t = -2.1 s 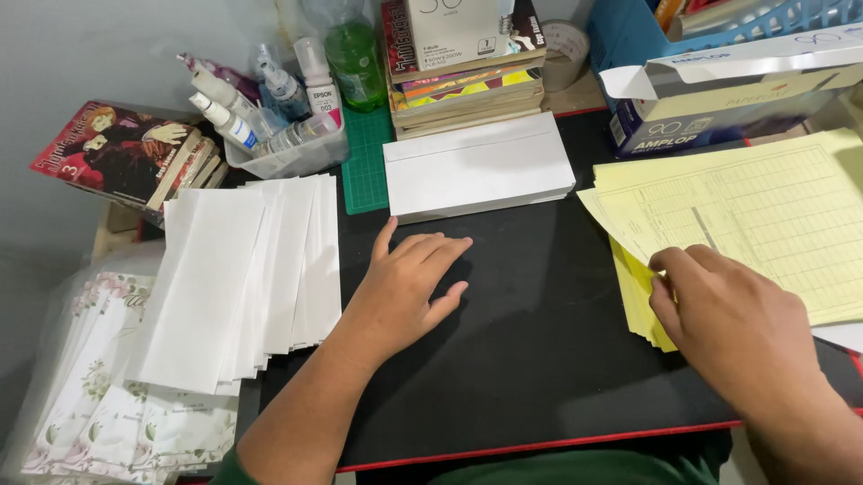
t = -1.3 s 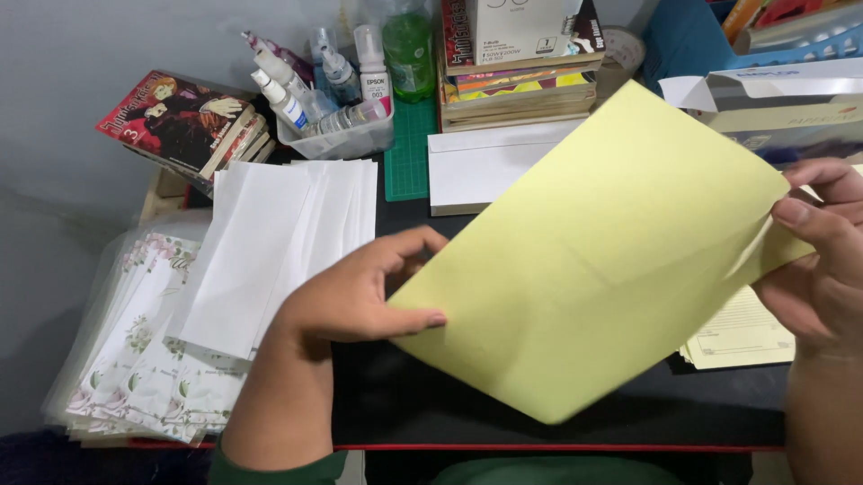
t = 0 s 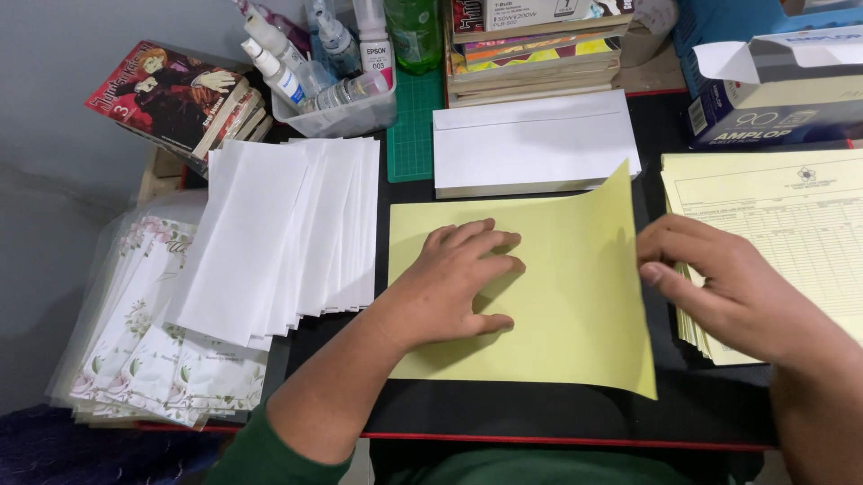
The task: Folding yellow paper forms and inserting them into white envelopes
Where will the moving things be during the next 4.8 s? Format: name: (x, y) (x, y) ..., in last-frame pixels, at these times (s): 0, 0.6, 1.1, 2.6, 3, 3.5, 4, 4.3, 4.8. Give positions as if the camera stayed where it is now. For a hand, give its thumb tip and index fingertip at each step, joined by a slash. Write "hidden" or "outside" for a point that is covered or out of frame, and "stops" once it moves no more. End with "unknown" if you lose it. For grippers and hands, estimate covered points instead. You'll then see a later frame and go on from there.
yellow paper form: (519, 290) (510, 289) stops
left hand: (509, 329)/(521, 271) (512, 325)/(520, 258) (535, 334)/(527, 229) (539, 361)/(525, 228) (546, 365)/(525, 227) stops
right hand: (646, 267)/(640, 274) (559, 315)/(566, 271) (549, 318)/(543, 270) (571, 342)/(559, 244) (570, 347)/(557, 244) (552, 305)/(570, 206) (640, 477)/(597, 394) (590, 384)/(586, 294) (579, 351)/(574, 257)

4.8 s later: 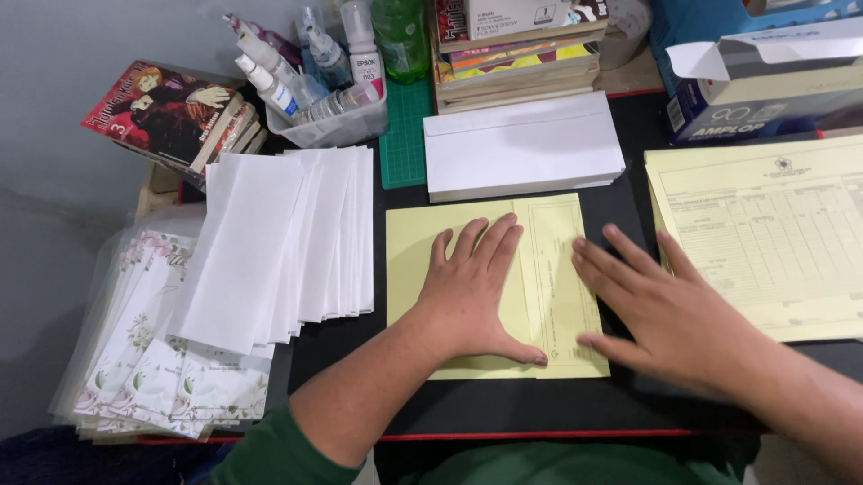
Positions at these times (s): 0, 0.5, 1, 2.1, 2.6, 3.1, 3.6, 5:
yellow paper form: (502, 288) (505, 287) (507, 287) (551, 289) (541, 292) (529, 295) stops
left hand: (546, 364)/(518, 225) (549, 367)/(521, 225) (550, 364)/(522, 218) (494, 278)/(485, 234) (535, 332)/(543, 270) (546, 334)/(538, 241) (533, 324)/(534, 235) (527, 393)/(537, 234)
right hand: (578, 345)/(569, 253) (623, 354)/(609, 300) (576, 283)/(589, 220) (650, 311)/(634, 302) (593, 290)/(583, 253) (558, 306)/(562, 267) (570, 331)/(572, 260) (552, 348)/(573, 222)

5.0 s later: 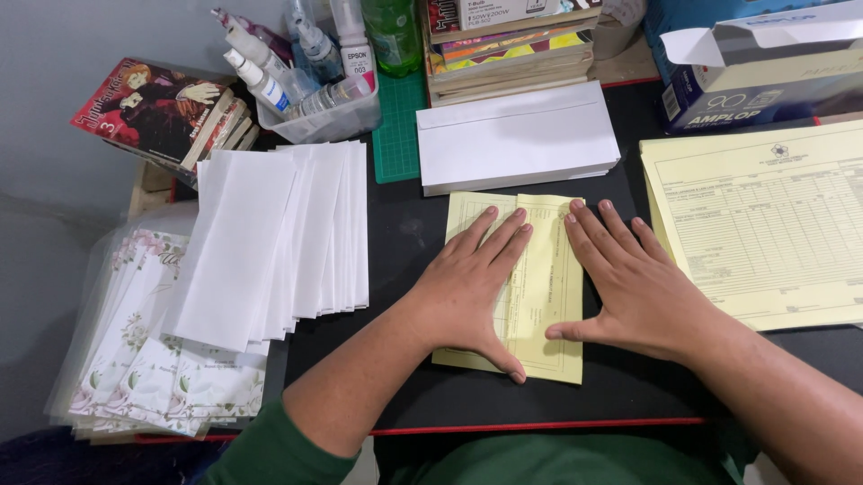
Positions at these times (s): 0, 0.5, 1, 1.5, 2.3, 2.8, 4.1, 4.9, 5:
yellow paper form: (516, 286) (516, 286) (516, 287) (515, 286) (541, 285) (503, 301) (539, 299) stops
left hand: (523, 384)/(529, 225) (522, 384)/(527, 227) (521, 385)/(527, 226) (524, 385)/(534, 218) (388, 207)/(408, 162) (471, 244)/(439, 231) (556, 306)/(559, 228) (530, 340)/(524, 221) (528, 348)/(521, 218)
right hand: (547, 339)/(566, 212) (551, 389)/(548, 273) (541, 281)/(562, 194) (558, 254)/(581, 152) (611, 338)/(604, 315) (575, 416)/(547, 351) (559, 292)/(552, 228) (563, 305)/(552, 243) (563, 307)/(551, 245)

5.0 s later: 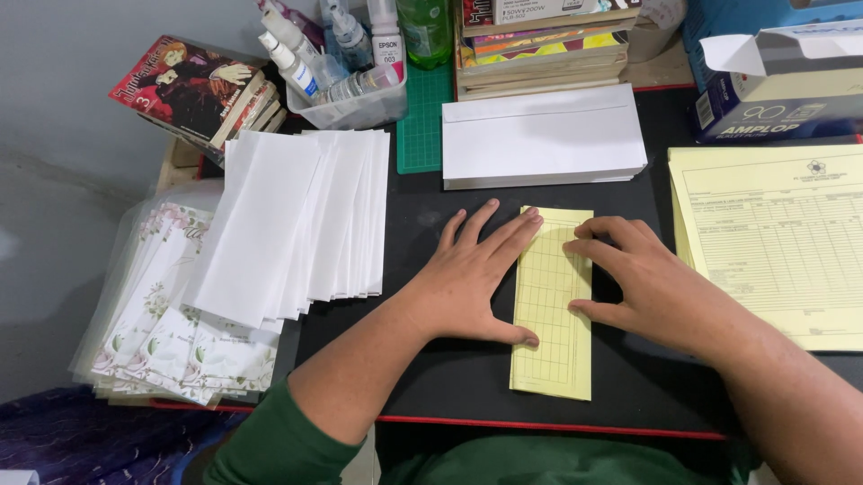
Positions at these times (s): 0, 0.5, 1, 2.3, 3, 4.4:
yellow paper form: (553, 302) (553, 301) (551, 303) (553, 302) (550, 307) (694, 168)
left hand: (537, 347)/(539, 217) (521, 385)/(541, 218) (522, 385)/(537, 216) (523, 387)/(541, 217) (546, 280)/(513, 173) (494, 187)/(511, 165)
right hand: (574, 309)/(568, 247) (569, 309)/(555, 258) (556, 331)/(513, 282) (584, 268)/(597, 199) (580, 263)/(581, 193) (709, 180)/(734, 148)

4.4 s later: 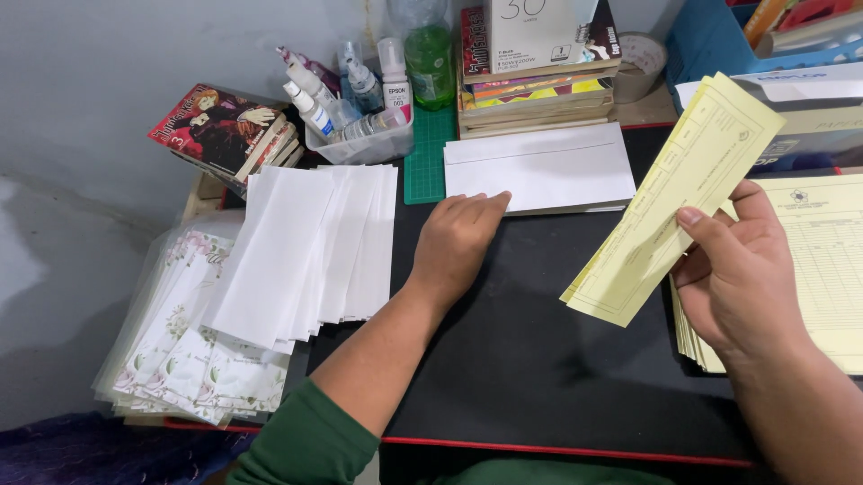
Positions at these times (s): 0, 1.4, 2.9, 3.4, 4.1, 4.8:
yellow paper form: (672, 199) (680, 179) (597, 270) (600, 243) (588, 238) (585, 294)
white envelope: (538, 168) (542, 308) (537, 339) (532, 346) (539, 348) (552, 348)
left hand: (492, 217)/(506, 197) (503, 274)/(527, 246) (525, 397)/(517, 320) (533, 410)/(534, 313) (521, 413)/(558, 331) (514, 386)/(580, 323)
right hand: (685, 210)/(707, 181) (674, 215)/(696, 159) (603, 264)/(603, 269) (617, 244)/(610, 238) (618, 262)/(598, 225) (598, 305)/(580, 290)

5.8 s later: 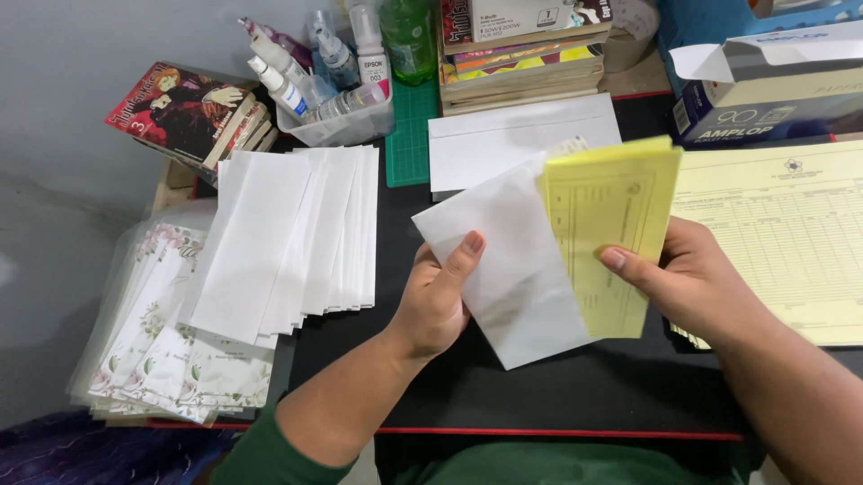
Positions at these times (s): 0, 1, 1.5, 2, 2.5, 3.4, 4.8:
yellow paper form: (603, 240) (615, 256) (589, 255) (569, 251) (557, 224) hidden hidden
white envelope: (515, 260) (525, 270) (522, 261) (515, 254) (519, 255) (514, 244) (510, 242)
left hand: (476, 235)/(506, 220) (505, 272)/(514, 212) (507, 240)/(492, 203) (510, 240)/(497, 201) (507, 236)/(497, 198) (518, 245)/(504, 210) (494, 225)/(484, 201)
right hand: (610, 255)/(592, 230) (606, 243)/(592, 237) (599, 238)/(584, 214) (583, 249)/(581, 238) (574, 255)/(557, 254) (553, 274)/(562, 256) (584, 255)/(584, 221)

